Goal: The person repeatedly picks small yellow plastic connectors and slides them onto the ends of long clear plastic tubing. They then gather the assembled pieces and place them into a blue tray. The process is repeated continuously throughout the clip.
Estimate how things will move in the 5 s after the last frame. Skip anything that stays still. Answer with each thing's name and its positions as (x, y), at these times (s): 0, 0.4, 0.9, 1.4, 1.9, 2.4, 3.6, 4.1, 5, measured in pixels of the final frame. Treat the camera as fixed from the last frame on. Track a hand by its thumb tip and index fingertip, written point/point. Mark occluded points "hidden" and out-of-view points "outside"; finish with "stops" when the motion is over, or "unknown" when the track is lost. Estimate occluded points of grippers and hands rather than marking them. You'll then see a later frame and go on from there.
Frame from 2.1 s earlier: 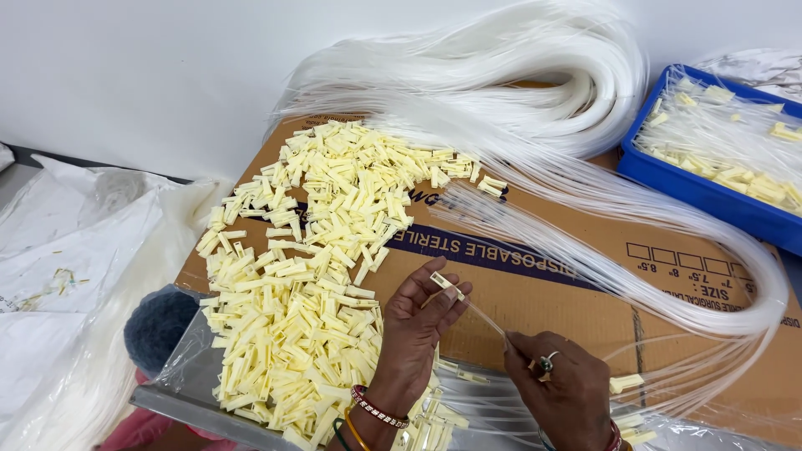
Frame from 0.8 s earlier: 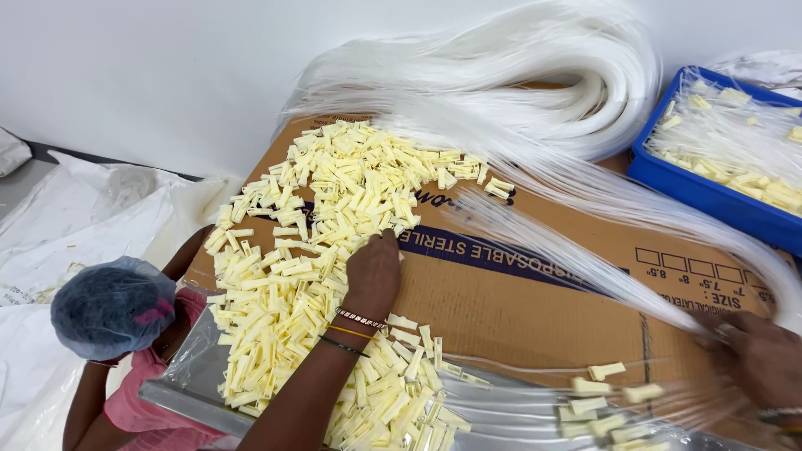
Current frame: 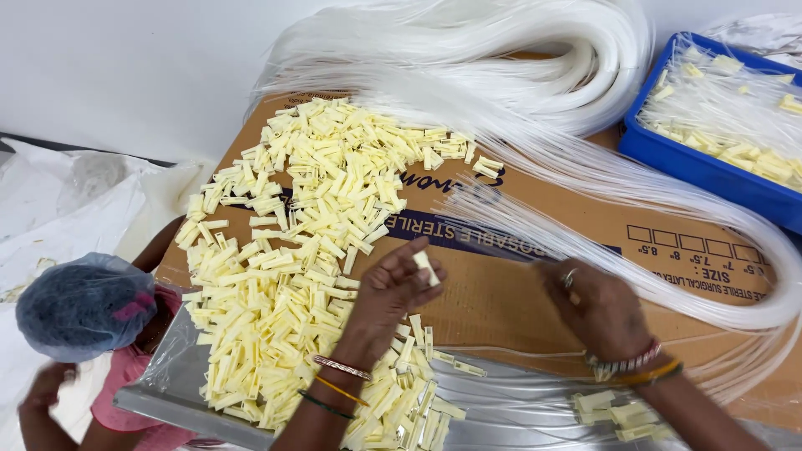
yellow plastic connector: (426, 268) (462, 284) (478, 297) (568, 369) hidden hidden hidden hidden hidden
clear plastic tube: (520, 256) (494, 314) (502, 324) (519, 336) hidden hidden hidden hidden hidden
yellow plastic connector: hidden hidden hidden hidden hidden hidden hidden (394, 252) (456, 280)
left hand: (426, 276)/(427, 246) (462, 285)/(462, 259) (490, 304)/(480, 273) (467, 309)/(476, 295) (367, 255)/(366, 245) (443, 284)/(441, 252) (396, 245)/(392, 231) (390, 250)/(392, 241) (459, 280)/(456, 255)
right hand: (543, 285)/(538, 273) (510, 337)/(512, 326) (512, 340)/(516, 308) (589, 382)/(580, 362) (596, 286)/(597, 289) (515, 332)/(511, 310) (615, 336)/(609, 312) (583, 279)/(581, 271) (520, 355)/(522, 343)

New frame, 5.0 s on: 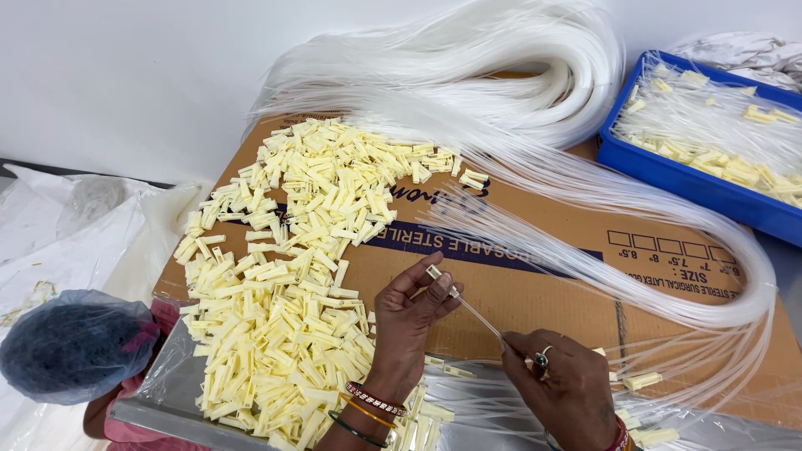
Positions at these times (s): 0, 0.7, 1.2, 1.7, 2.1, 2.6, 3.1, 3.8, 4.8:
yellow plastic connector: (442, 281) (499, 323) hidden hidden hidden hidden hidden hidden hidden
yellow plastic connector: hidden hidden hidden (402, 264) (426, 283) (478, 313) hidden hidden hidden
clear plastic tube: hidden hidden hidden (520, 249) (460, 310) (490, 324) hidden hidden hidden
left hand: (445, 280)/(442, 258) (497, 327)/(499, 298) (370, 234)/(371, 225) (414, 271)/(400, 262) (427, 281)/(424, 267) (481, 315)/(480, 291) (394, 256)/(400, 241) (426, 280)/(426, 254) (383, 245)/(376, 233)
right hand: (506, 350)/(507, 338) (510, 346)/(512, 309) (593, 297)/(593, 291) (545, 270)/(546, 266) (478, 328)/(477, 323) (489, 331)/(497, 305) (602, 317)/(599, 307) (495, 327)/(493, 314) (583, 314)/(580, 301)

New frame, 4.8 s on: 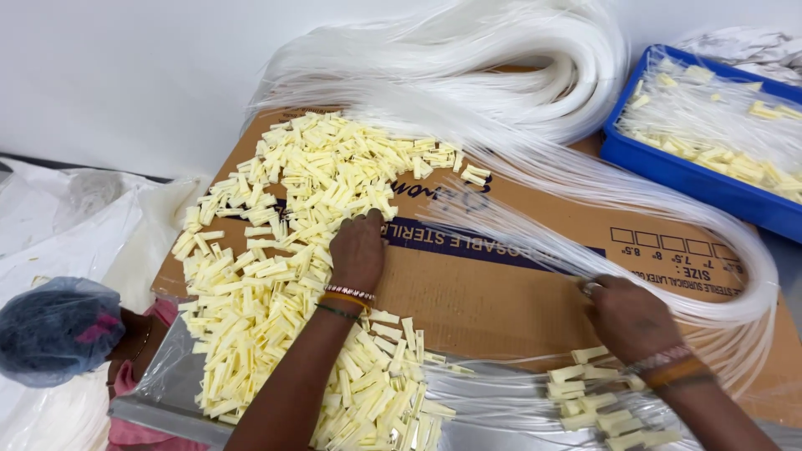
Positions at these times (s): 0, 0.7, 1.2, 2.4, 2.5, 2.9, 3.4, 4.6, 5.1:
clear plastic tube: hidden (508, 251) (463, 298) hidden hidden hidden hidden hidden hidden
yellow plastic connector: hidden hidden hidden hidden (376, 244) (379, 253) (421, 271) (554, 361) hidden
clear plastic tube: hidden hidden hidden hidden hidden (458, 266) (455, 299) (484, 329) hidden
left hand: (387, 239)/(380, 226) (402, 263)/(408, 249) (415, 266)/(416, 240) (369, 241)/(369, 237) (368, 246)/(372, 229) (394, 267)/(376, 252) (422, 267)/(422, 250) (417, 280)/(415, 262) (356, 246)/(349, 236)
right hand: (589, 310)/(585, 298) (539, 285)/(526, 264) (490, 329)/(489, 317) (579, 276)/(583, 281) (580, 268)/(579, 271) (501, 289)/(500, 279) (477, 321)/(478, 312) (569, 364)/(567, 344) (583, 270)/(585, 274)

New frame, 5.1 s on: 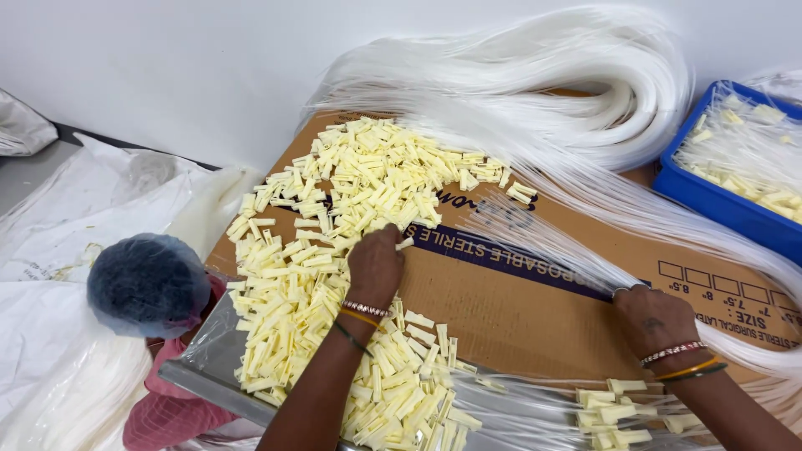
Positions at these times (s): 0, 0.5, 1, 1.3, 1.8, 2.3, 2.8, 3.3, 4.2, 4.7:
yellow plastic connector: (403, 244) (452, 284) (476, 295) (505, 315) hidden hidden hidden hidden hidden hidden
clear plastic tube: hidden (488, 302) (511, 331) (517, 339) hidden hidden hidden hidden hidden hidden
yellow plastic connector: hidden hidden hidden hidden hidden (418, 245) (478, 285) (505, 307) (540, 338) hidden
clear plastic tube: hidden hidden hidden hidden hidden hidden (516, 330) (526, 342) (527, 314) hidden
left hand: (402, 253)/(397, 242) (457, 291)/(451, 277) (476, 291)/(479, 276) (512, 322)/(512, 299) (412, 270)/(406, 251) (414, 264)/(409, 255) (480, 287)/(483, 263) (507, 307)/(505, 280) (542, 345)/(529, 326) (402, 259)/(405, 238)
right hand: (633, 308)/(634, 311) (523, 326)/(519, 313) (533, 360)/(534, 352) (524, 353)/(532, 327) (648, 340)/(655, 336) (632, 296)/(631, 293) (545, 364)/(545, 355) (538, 364)/(539, 341) (555, 366)/(561, 319) (661, 350)/(661, 343)

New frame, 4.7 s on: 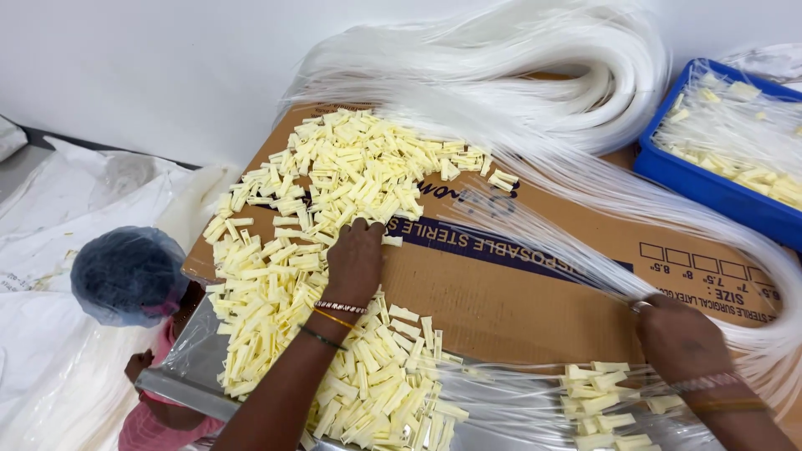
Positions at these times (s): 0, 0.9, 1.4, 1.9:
yellow plastic connector: hidden (421, 271) (462, 282) (525, 343)
left hand: (382, 251)/(384, 230) (429, 276)/(428, 252) (461, 282)/(462, 260) (497, 310)/(507, 293)
right hand: (641, 326)/(642, 319) (546, 285)/(541, 280) (513, 337)/(513, 326) (544, 365)/(542, 345)

